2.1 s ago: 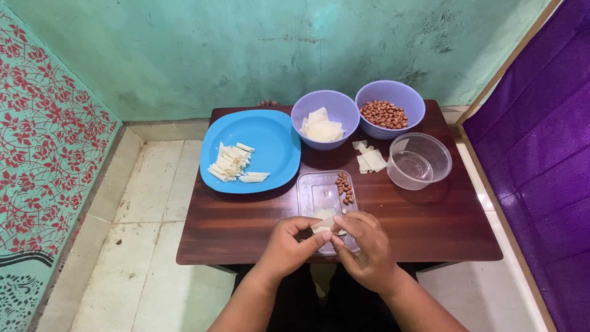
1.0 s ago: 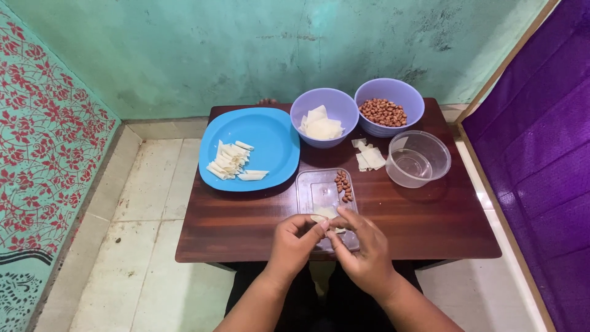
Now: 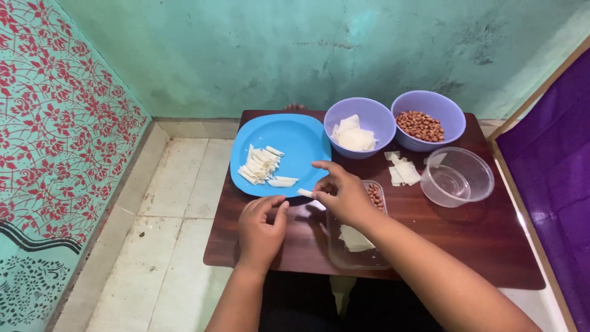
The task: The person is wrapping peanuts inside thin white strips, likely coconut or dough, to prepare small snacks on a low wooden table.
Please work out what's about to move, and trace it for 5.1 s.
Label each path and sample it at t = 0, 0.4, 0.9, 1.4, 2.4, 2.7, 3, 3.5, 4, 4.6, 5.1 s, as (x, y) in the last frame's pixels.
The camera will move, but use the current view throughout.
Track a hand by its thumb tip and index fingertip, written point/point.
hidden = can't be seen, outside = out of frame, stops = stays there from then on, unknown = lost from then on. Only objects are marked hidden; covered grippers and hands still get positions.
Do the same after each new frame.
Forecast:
white wrapper rolled around a peanut: (306, 193) (289, 171) stops
thin white square wrapper: (356, 238) (356, 238) (356, 238) (356, 238) (356, 238) (356, 238) (356, 238) (356, 238) (356, 238) (371, 255) (344, 223)
left hand: (287, 203)/(285, 198) (289, 213)/(284, 199) (291, 215)/(285, 202) (292, 216)/(286, 203) (291, 215)/(285, 203) (290, 216)/(286, 204) (296, 220)/(297, 211) (346, 240)/(339, 224) (345, 236)/(344, 234) (371, 266)/(377, 276) (347, 232)/(348, 227)
right hand: (315, 195)/(312, 164) (299, 170)/(289, 148) (295, 174)/(284, 150) (294, 170)/(282, 148) (292, 170)/(278, 149) (298, 166)/(290, 145) (339, 204)/(332, 185) (368, 244)/(371, 233) (371, 244)/(373, 240) (378, 264)/(380, 260) (391, 232)/(390, 224)

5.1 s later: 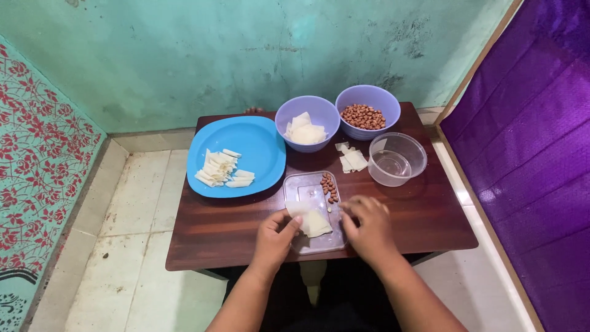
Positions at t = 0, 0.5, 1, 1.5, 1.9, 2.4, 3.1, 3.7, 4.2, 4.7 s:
thin white square wrapper: (300, 211) (298, 211) (303, 224) (312, 211) (307, 214) (307, 212) (311, 212) (315, 213) (315, 217) (316, 223)
left hand: (301, 219)/(303, 214) (299, 221)/(300, 215) (308, 223)/(309, 215) (320, 221)/(318, 214) (311, 213)/(312, 211) (310, 212)/(313, 215) (312, 217)/(315, 214) (316, 220)/(321, 212) (315, 227)/(318, 218) (321, 234)/(321, 223)
right hand: (343, 214)/(342, 207) (334, 203)/(332, 200) (333, 205)/(333, 202) (320, 213)/(318, 212) (318, 217)/(317, 214) (313, 224)/(313, 220) (316, 223)/(316, 220) (320, 227)/(316, 219) (321, 228)/(318, 223) (325, 232)/(321, 228)

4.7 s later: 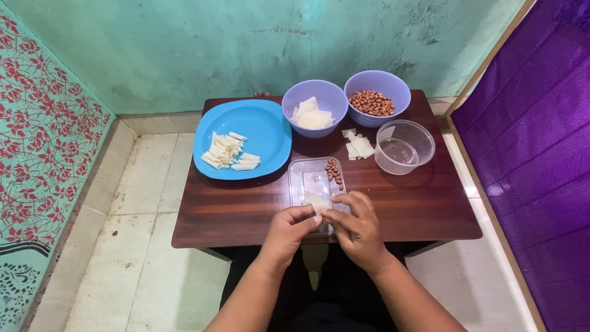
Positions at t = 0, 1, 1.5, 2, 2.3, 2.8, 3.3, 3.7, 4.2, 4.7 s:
right hand: (327, 216)/(324, 211) (325, 221)/(324, 218) (318, 216)/(318, 213) (317, 215)/(319, 212) (317, 215)/(320, 215) (316, 213)/(320, 211) (320, 208)/(322, 206) (319, 214)/(320, 209) (317, 211)/(320, 205) (318, 206)/(320, 203)

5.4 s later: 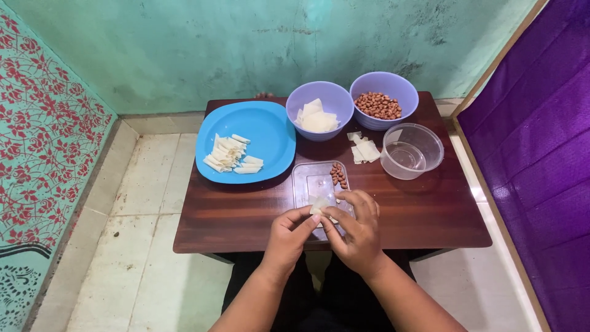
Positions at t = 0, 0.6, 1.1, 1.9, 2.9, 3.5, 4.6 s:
thin white square wrapper: (319, 207) (318, 205) (316, 204) (317, 209) (320, 212) (311, 210) (249, 158)
left hand: (320, 214)/(322, 206) (319, 216)/(320, 207) (318, 214)/(319, 206) (318, 214)/(317, 209) (319, 214)/(318, 205) (310, 211)/(308, 205) (242, 188)/(240, 182)
right hand: (321, 217)/(325, 212) (326, 214)/(326, 211) (322, 217)/(321, 210) (324, 221)/(324, 214) (324, 213)/(324, 209) (312, 215)/(309, 204) (256, 160)/(255, 156)

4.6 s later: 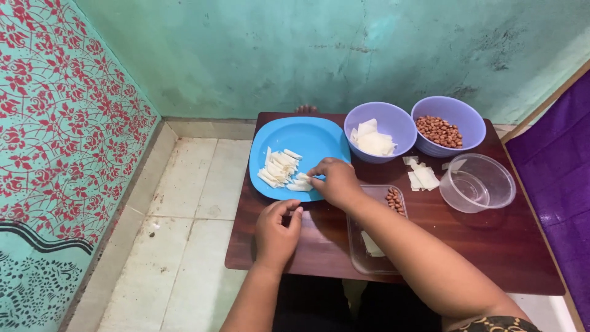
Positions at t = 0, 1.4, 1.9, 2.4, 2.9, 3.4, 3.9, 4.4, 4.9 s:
thin white square wrapper: (372, 243) (372, 243) (372, 243) (372, 243) (372, 243) (372, 243) (372, 243) (383, 241) (394, 245)
left hand: (301, 208)/(299, 202) (304, 211)/(303, 205) (305, 212)/(303, 205) (304, 211)/(303, 205) (305, 212)/(303, 206) (305, 212)/(303, 206) (349, 234)/(348, 229) (373, 238)/(371, 235) (391, 241)/(389, 236)
right hand: (311, 179)/(309, 174) (308, 173)/(306, 170) (307, 179)/(306, 176) (308, 175)/(307, 175) (312, 171)/(309, 168) (334, 173)/(324, 157) (393, 242)/(393, 237) (395, 245)/(393, 233) (405, 242)/(404, 237)

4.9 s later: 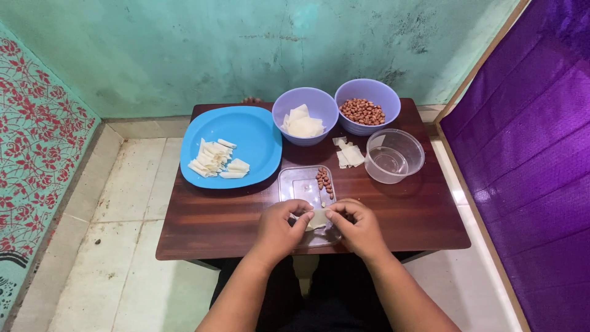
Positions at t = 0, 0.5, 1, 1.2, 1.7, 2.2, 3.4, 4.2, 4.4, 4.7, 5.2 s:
thin white square wrapper: (317, 219) (306, 215) (286, 202) (287, 204) (293, 206) (293, 204) (294, 207) stops
reddish-brown peanut: (331, 196) (331, 196) (328, 196) (327, 197) (324, 198) (294, 218) hidden hidden hidden hidden hidden
left hand: (313, 215)/(311, 210) (312, 218)/(313, 217) (290, 207)/(291, 205) (290, 209)/(291, 206) (293, 208)/(296, 219) (288, 206)/(293, 218) (297, 215)/(294, 200) (301, 219)/(297, 201) (301, 228)/(296, 206) (299, 218)/(296, 205) (297, 216)/(297, 208)
right hand: (328, 215)/(327, 210) (313, 231)/(313, 227) (333, 195)/(335, 193) (331, 199)/(333, 196) (323, 202)/(326, 198) (298, 220)/(297, 218) stops

